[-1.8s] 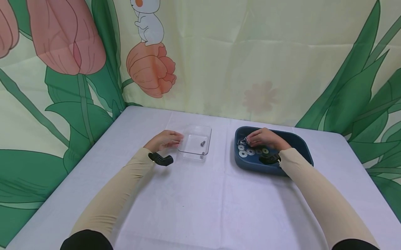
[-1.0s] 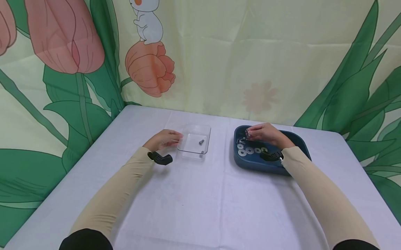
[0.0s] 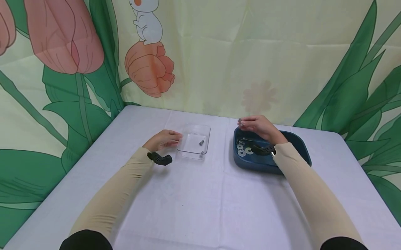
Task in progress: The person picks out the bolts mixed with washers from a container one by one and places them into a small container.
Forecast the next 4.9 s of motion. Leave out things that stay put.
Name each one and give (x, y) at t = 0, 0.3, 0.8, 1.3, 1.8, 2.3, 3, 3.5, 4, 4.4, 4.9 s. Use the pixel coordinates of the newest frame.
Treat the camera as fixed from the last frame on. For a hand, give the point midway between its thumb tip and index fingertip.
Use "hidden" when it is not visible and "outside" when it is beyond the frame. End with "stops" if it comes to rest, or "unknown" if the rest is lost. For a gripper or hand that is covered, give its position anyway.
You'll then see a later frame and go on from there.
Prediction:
small silver bolt: (239, 123) (236, 120) (232, 116) (229, 112) (222, 110) (216, 109) (208, 114) (205, 116) (201, 119) (199, 121) (201, 124)
right hand: (241, 122) (239, 119) (234, 115) (231, 111) (225, 108) (218, 108) (210, 112) (207, 116) (203, 119) (202, 121) (203, 125)

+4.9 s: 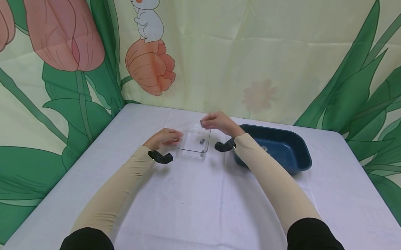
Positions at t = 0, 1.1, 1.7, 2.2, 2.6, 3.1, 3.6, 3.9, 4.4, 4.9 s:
small silver bolt: (202, 123) (194, 153) stops
right hand: (204, 123) (207, 123) (212, 122) (226, 122) (238, 123) (249, 129) (255, 133) (256, 134) (255, 135) (255, 138)

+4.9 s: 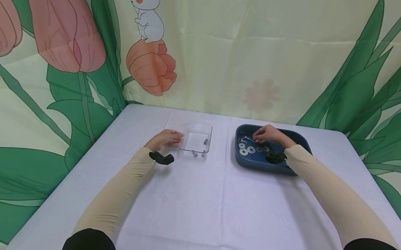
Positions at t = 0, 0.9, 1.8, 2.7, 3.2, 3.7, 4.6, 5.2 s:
small silver bolt: (251, 140) (251, 140) (250, 141) (250, 141) (251, 141) (250, 140) (251, 135) (253, 131)

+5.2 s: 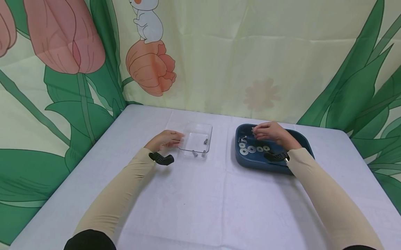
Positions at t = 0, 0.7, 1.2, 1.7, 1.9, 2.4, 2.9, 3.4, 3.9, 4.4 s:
small silver bolt: (253, 131) (255, 129) (253, 125) (249, 123) (246, 122) (243, 120) (239, 119) (236, 118) (233, 118) (229, 117)
right hand: (255, 131) (257, 129) (256, 124) (250, 122) (249, 121) (244, 120) (241, 118) (238, 118) (235, 117) (232, 117)

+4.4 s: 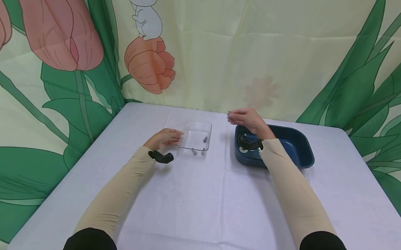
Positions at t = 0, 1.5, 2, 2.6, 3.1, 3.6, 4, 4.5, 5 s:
small silver bolt: (229, 115) (220, 117) (215, 117) (208, 118) (203, 121) (200, 122) (191, 147) stops
right hand: (231, 115) (221, 116) (217, 117) (212, 118) (207, 121) (205, 123) stops

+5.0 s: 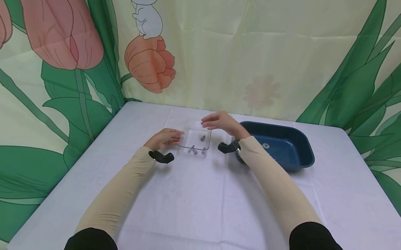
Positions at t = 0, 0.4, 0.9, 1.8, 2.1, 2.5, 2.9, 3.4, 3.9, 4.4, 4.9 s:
right hand: (204, 124) (210, 122) (224, 121) (242, 127) (245, 129) (246, 132) (246, 134) (245, 135) (245, 136) stops

